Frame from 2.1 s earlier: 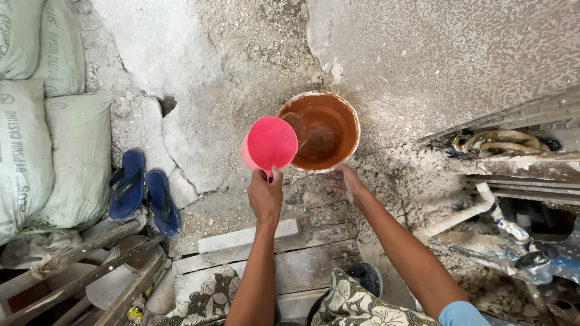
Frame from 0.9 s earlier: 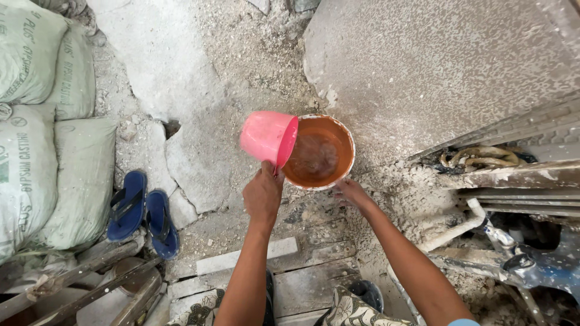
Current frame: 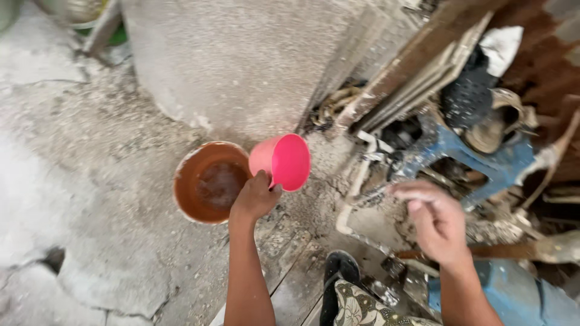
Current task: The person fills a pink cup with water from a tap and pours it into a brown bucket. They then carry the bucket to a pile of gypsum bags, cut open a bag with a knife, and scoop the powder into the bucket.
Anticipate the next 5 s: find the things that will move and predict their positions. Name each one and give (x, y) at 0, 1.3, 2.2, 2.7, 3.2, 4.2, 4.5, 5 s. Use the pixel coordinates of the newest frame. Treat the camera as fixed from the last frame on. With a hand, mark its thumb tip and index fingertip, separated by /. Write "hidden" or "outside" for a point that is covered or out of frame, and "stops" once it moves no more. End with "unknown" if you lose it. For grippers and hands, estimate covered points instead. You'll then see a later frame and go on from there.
pink plastic cup with handle: (280, 162) (352, 141) (353, 139) (354, 141) (356, 139) (360, 135) stops
black tap handle: hidden (373, 135) (375, 134) (378, 135) (380, 133) (382, 135) stops
left hand: (280, 184)/(268, 184) (346, 163)/(336, 172) (345, 159)/(336, 168) (345, 161)/(335, 170) (345, 156)/(337, 170) (349, 151)/(340, 167) stops
right hand: (406, 197)/(394, 189) (373, 130)/(371, 123) (377, 128)/(376, 122) (380, 130)/(379, 124) (383, 127)/(382, 122) (400, 129)/(393, 117) (404, 132)/(392, 121) (405, 133)/(393, 121)

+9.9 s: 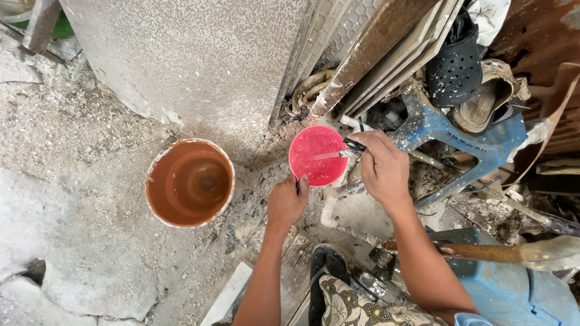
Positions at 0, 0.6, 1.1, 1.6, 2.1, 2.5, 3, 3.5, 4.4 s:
pink plastic cup with handle: (318, 156) (317, 157) (316, 158) (316, 159) (316, 159) (310, 161) (242, 178) (174, 213) (124, 236)
black tap handle: (355, 145) (355, 145) (353, 147) (351, 147) (356, 150) (366, 154) (378, 160) stops
left hand: (306, 177)/(297, 191) (304, 178)/(296, 193) (303, 180)/(295, 195) (303, 184)/(294, 194) (302, 182)/(293, 196) (293, 186)/(287, 198) (233, 207)/(229, 224) (180, 241)/(182, 259) (153, 248)/(150, 260)
right hand: (370, 150)/(353, 137) (371, 148)/(354, 137) (369, 148)/(353, 138) (366, 148)/(348, 138) (366, 158)/(351, 163) (375, 165)/(359, 174) (299, 234)/(304, 230) (242, 184)/(238, 185) (229, 199)/(227, 199)

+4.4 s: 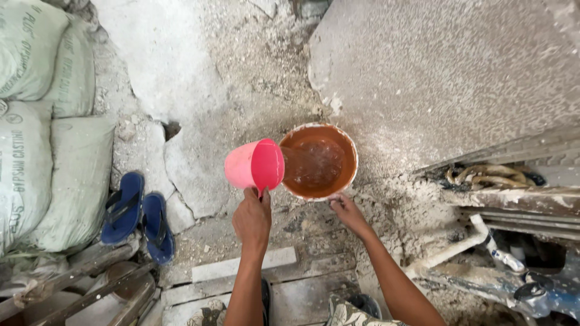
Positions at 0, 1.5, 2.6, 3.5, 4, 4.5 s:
pink plastic cup with handle: (256, 166) (345, 128) (438, 221) (438, 224) (429, 220) (422, 218)
black tap handle: (530, 292) hidden (498, 240) (499, 245) stops
left hand: (265, 191)/(256, 195) (337, 158)/(323, 156) (408, 236)/(389, 226) (410, 239)/(389, 232) (407, 235)/(388, 228) (398, 227)/(382, 228)
right hand: (330, 199)/(326, 197) (373, 200)/(367, 192) (497, 225)/(504, 220) (500, 231)/(505, 224) stops

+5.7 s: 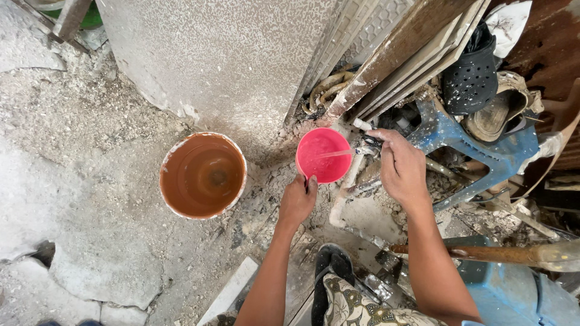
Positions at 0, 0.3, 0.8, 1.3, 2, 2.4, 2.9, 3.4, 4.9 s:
pink plastic cup with handle: (324, 156) (323, 156) (321, 156) (320, 157) (320, 157) (320, 154) (315, 150) (287, 153) (109, 211)
black tap handle: (372, 141) (372, 141) (370, 142) (370, 142) (376, 148) (386, 149) (383, 158) (377, 170) (377, 170)
left hand: (314, 177)/(308, 190) (314, 178)/(309, 192) (312, 178)/(305, 191) (312, 178)/(305, 190) (311, 178)/(303, 190) (311, 177)/(307, 190) (307, 176)/(301, 185) (283, 182)/(277, 191) (157, 231)/(152, 241)
right hand: (387, 144)/(374, 132) (386, 146)/(371, 132) (385, 147)/(368, 132) (387, 146)/(369, 133) (389, 154)/(371, 155) (396, 161)/(384, 172) (400, 163)/(387, 172) (410, 189)/(402, 201) (270, 186)/(264, 190)

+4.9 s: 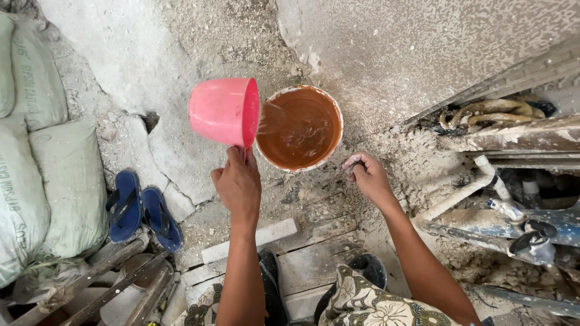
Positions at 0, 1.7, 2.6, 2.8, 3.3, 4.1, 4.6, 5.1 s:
brown bucket: (299, 129) (299, 129) (303, 120) (302, 121) (298, 137) (260, 297) hidden hidden
right hand: (355, 165)/(348, 166) (375, 216)/(368, 203) (336, 118)/(347, 107) (332, 108)/(346, 111) (325, 115)/(338, 126) (410, 199)/(418, 228) unknown

